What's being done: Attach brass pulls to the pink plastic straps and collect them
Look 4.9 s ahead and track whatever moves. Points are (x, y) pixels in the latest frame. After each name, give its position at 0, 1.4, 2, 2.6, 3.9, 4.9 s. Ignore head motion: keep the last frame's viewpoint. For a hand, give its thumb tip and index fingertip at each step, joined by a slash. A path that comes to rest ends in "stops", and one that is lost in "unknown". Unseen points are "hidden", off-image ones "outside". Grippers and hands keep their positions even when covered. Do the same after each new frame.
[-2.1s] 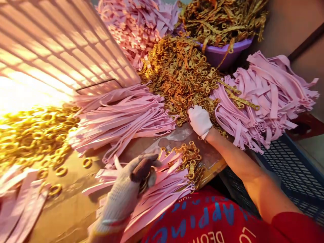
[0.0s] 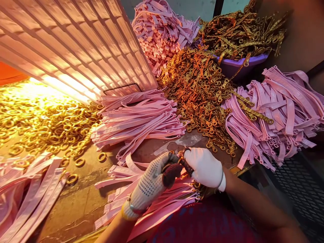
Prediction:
pink plastic strap: (148, 128) (148, 128) (147, 140) (170, 157) (154, 173) hidden
brass pull: (181, 156) (185, 147) (183, 155) (177, 157) hidden hidden
left hand: (181, 163)/(176, 170) (158, 157)/(163, 151) (138, 120)/(136, 122) (170, 156)/(168, 165) unknown
right hand: (192, 166)/(186, 161) (187, 156)/(181, 151) (187, 164)/(181, 163) (185, 167)/(181, 161) (203, 172)/(198, 169) (181, 164)/(172, 158)

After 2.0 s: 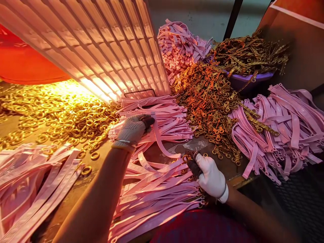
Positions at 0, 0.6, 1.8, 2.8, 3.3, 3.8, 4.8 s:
pink plastic strap: (159, 140) (179, 158) (163, 172) hidden hidden hidden hidden
brass pull: hidden hidden hidden (186, 159) (192, 168) (193, 165) (193, 160)
left hand: (154, 122)/(152, 124) (183, 156)/(179, 165) unknown
right hand: (195, 167)/(189, 165) (193, 169)/(189, 163) (208, 176)/(204, 174) (190, 165)/(182, 159) (193, 172)/(188, 158) unknown

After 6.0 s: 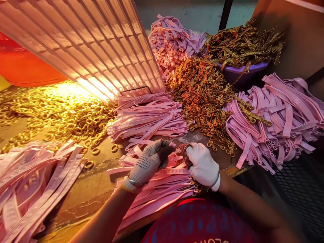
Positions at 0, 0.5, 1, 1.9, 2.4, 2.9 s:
handful of brass rings: hidden hidden hidden (163, 174) (169, 185) hidden
pink plastic strap: (144, 142) (150, 153) (150, 150) hidden hidden hidden
brass pull: (181, 148) (180, 155) (177, 166) hidden hidden hidden
brass pull: hidden hidden hidden (212, 142) (185, 160) (183, 149)
left hand: (173, 146)/(173, 150) (175, 169)/(173, 177) (172, 170)/(172, 177) (166, 156)/(180, 159) (182, 160)/(182, 174) (181, 156)/(184, 161)
right hand: (192, 162)/(187, 156) (188, 169)/(183, 167) (188, 169)/(183, 168) (218, 152)/(216, 147) (197, 169)/(182, 160) (189, 162)/(182, 157)

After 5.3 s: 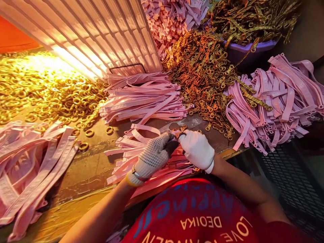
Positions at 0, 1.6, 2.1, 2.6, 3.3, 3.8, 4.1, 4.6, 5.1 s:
pink plastic strap: (149, 129) (153, 143) (153, 143) hidden hidden hidden hidden hidden hidden
pink plastic strap: hidden hidden hidden hidden hidden (140, 120) (147, 126) (164, 129) (164, 127)
brass pull: hidden hidden (206, 125) (179, 152) (186, 125) (188, 131) (186, 131) (181, 142) (180, 146)
left hand: (177, 142)/(174, 147) (130, 149)/(144, 160) (167, 174)/(172, 170) (175, 154)/(172, 163) (172, 110)/(171, 114) (170, 101)/(171, 99) (177, 130)/(173, 138) (183, 152)/(179, 160) (181, 153)/(182, 158)
right hand: (184, 139)/(184, 141) (216, 129)/(208, 128) (210, 130)/(206, 128) (185, 155)/(180, 151) (186, 133)/(182, 129) (190, 141)/(183, 138) (190, 147)/(185, 140) (188, 147)/(187, 148) (190, 154)/(187, 149)

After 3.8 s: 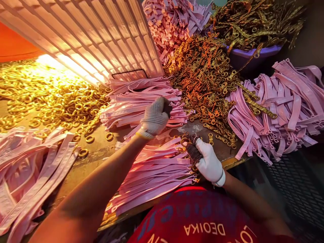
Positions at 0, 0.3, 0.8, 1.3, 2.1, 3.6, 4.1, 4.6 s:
pink plastic strap: (139, 127) (145, 137) (164, 138) (164, 135) (157, 148) hidden hidden hidden
brass pull: (188, 140) (186, 139) (181, 151) (180, 155) hidden hidden hidden hidden
left hand: (171, 107)/(171, 105) (177, 140)/(172, 148) (182, 163)/(179, 171) (180, 164)/(182, 168) (163, 168)/(169, 156) unknown
right hand: (190, 151)/(183, 147) (191, 157)/(185, 149) (188, 157)/(187, 157) (190, 163)/(187, 157) (184, 167)/(183, 161) (175, 162)/(174, 166) unknown

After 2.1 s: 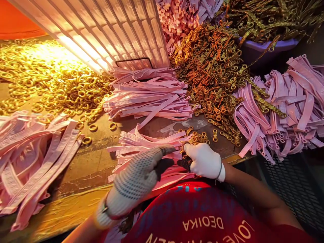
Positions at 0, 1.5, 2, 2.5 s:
right hand: (188, 161)/(186, 155) (180, 155)/(179, 159) unknown

